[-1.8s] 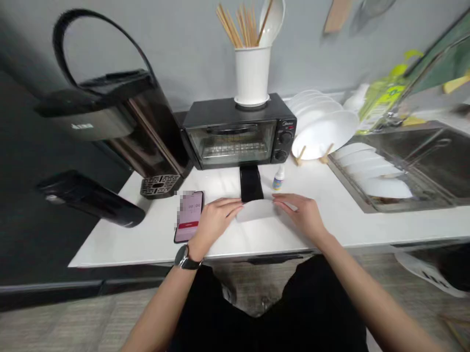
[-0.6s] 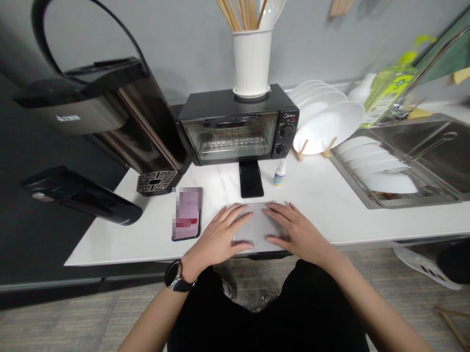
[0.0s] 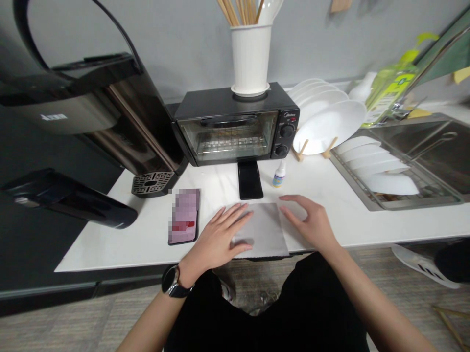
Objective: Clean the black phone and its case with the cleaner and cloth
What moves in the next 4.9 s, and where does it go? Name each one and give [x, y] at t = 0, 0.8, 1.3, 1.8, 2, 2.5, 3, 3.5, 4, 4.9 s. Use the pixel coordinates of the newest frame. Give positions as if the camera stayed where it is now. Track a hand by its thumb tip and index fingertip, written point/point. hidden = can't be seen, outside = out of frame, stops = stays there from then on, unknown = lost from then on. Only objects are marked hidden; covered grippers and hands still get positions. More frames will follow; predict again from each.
small white cleaner spray bottle: [279, 174] [284, 270] [315, 247] [272, 217] [272, 217] [271, 218] [260, 244] [301, 184] [306, 169] [306, 169]
black phone: [250, 181] [250, 181] [250, 181] [250, 181] [250, 181] [250, 181] [250, 181] [250, 181] [250, 181] [260, 183]
translucent black-edged phone case: [250, 181] [250, 181] [250, 181] [250, 181] [250, 181] [250, 181] [250, 181] [250, 181] [250, 181] [260, 183]
left hand: [251, 247]/[254, 214] [285, 269]/[267, 269] [232, 236]/[222, 251] [236, 223]/[225, 239] [236, 223]/[225, 239] [235, 225]/[224, 239] [258, 246]/[246, 248] [257, 241]/[258, 229] [253, 234]/[255, 215] [252, 197]/[250, 170]
right hand: [281, 207]/[278, 197] [272, 276]/[277, 270] [315, 242]/[296, 215] [265, 220]/[252, 211] [267, 221]/[255, 214] [269, 222]/[257, 214] [277, 248]/[255, 237] [294, 196]/[298, 168] [307, 192]/[319, 171] [278, 189]/[277, 178]

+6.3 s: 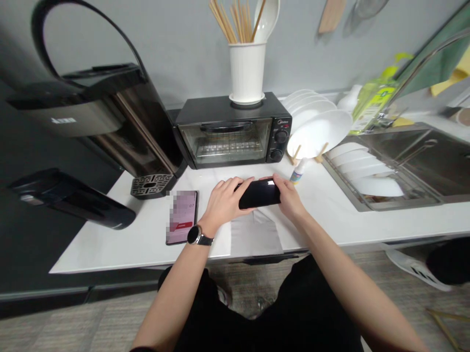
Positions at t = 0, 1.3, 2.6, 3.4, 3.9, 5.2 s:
grey cleaning cloth: [255, 231] [255, 231] [255, 231] [255, 231] [295, 207] [271, 214]
black phone: [259, 194] [257, 184] [251, 182] [244, 184] stops
translucent black-edged phone case: [259, 194] [258, 186] [268, 205] [228, 225] [256, 221] [253, 223]
left hand: [256, 205]/[253, 178] [257, 201]/[248, 167] [250, 192]/[250, 175] [226, 238]/[213, 211] [253, 238]/[244, 205] [247, 240]/[241, 202]
right hand: [273, 173]/[261, 182] [277, 172]/[270, 176] [287, 199]/[285, 187] [260, 215]/[262, 209] [316, 194]/[313, 205] [271, 239]/[274, 215]

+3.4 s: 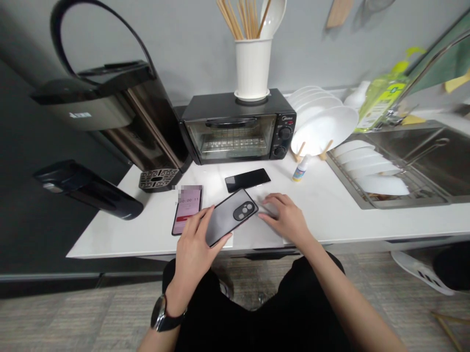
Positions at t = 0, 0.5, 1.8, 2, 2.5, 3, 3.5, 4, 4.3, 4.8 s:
grey cleaning cloth: [258, 228] [296, 201] [272, 209] [263, 206] [272, 212] [254, 206] [257, 218] [249, 206] [243, 220] [267, 210]
translucent black-edged phone case: [231, 217] [258, 215] [255, 217] [254, 217] [254, 218] [255, 215] [260, 215] [260, 215] [260, 217] [255, 218]
left hand: [228, 230]/[216, 204] [254, 231]/[246, 200] [248, 234]/[243, 196] [249, 233]/[242, 195] [247, 235]/[243, 197] [248, 232]/[243, 195] [248, 237]/[244, 198] stops
right hand: [262, 209]/[264, 204] [317, 189]/[314, 200] [272, 232]/[275, 210] [244, 232]/[255, 210] [278, 235]/[273, 217] [239, 233]/[252, 209] [260, 246]/[254, 228] [235, 237]/[243, 214] [232, 256]/[234, 232] [265, 234]/[272, 209]

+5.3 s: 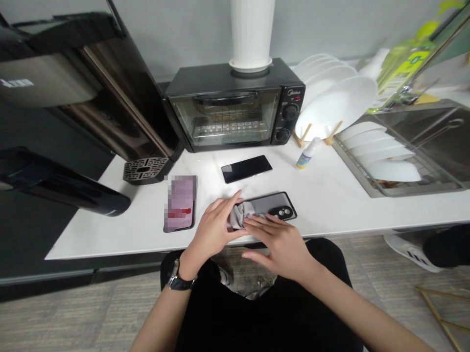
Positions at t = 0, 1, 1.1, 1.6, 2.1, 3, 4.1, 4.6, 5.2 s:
grey cleaning cloth: [242, 214] [243, 212] [251, 212] [263, 192] [252, 210] [264, 208] [280, 200] [237, 217] [276, 196]
right hand: [242, 255]/[243, 226] [245, 248]/[242, 225] [264, 242]/[258, 223] [240, 225]/[258, 198] [257, 247]/[257, 220] [269, 238]/[264, 220] [285, 223]/[284, 203] [218, 254]/[227, 220] [271, 222]/[277, 196]

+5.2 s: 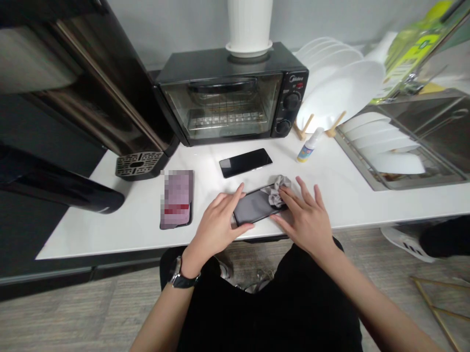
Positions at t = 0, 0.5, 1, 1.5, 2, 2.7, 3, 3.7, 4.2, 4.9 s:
grey cleaning cloth: [278, 191] [242, 208] [278, 196] [239, 207] [268, 193] [279, 196] [238, 209] [254, 192] [272, 196] [259, 206]
left hand: [254, 225]/[247, 182] [248, 223]/[241, 183] [250, 225]/[247, 186] [246, 222]/[243, 186] [251, 224]/[248, 186] [250, 228]/[251, 189] [242, 222]/[243, 186] [247, 222]/[246, 185] [249, 225]/[247, 189] [250, 226]/[247, 187]
right hand: [272, 217]/[278, 191] [232, 261]/[235, 218] [275, 223]/[280, 194] [232, 255]/[239, 214] [252, 222]/[266, 194] [275, 226]/[285, 194] [216, 256]/[232, 212] [236, 223]/[252, 192] [277, 227]/[280, 197] [263, 243]/[265, 211]

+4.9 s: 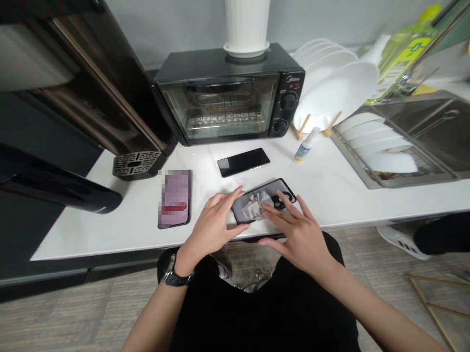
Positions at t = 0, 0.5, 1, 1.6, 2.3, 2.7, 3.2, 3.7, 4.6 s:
grey cleaning cloth: [256, 205] [234, 207] [271, 192] [274, 197] [256, 205] [254, 196] [274, 194] [237, 210] [254, 208]
left hand: [247, 225]/[245, 187] [239, 221]/[243, 184] [250, 224]/[249, 185] [249, 226]/[248, 187] [247, 225]/[245, 186] [246, 223]/[246, 186] [249, 225]/[247, 186] [243, 224]/[241, 187] [248, 226]/[247, 189]
right hand: [260, 242]/[262, 210] [212, 242]/[227, 206] [266, 215]/[277, 189] [275, 228]/[278, 200] [260, 245]/[264, 209] [228, 243]/[252, 200] [274, 226]/[278, 195] [227, 258]/[235, 217] [259, 246]/[261, 211]

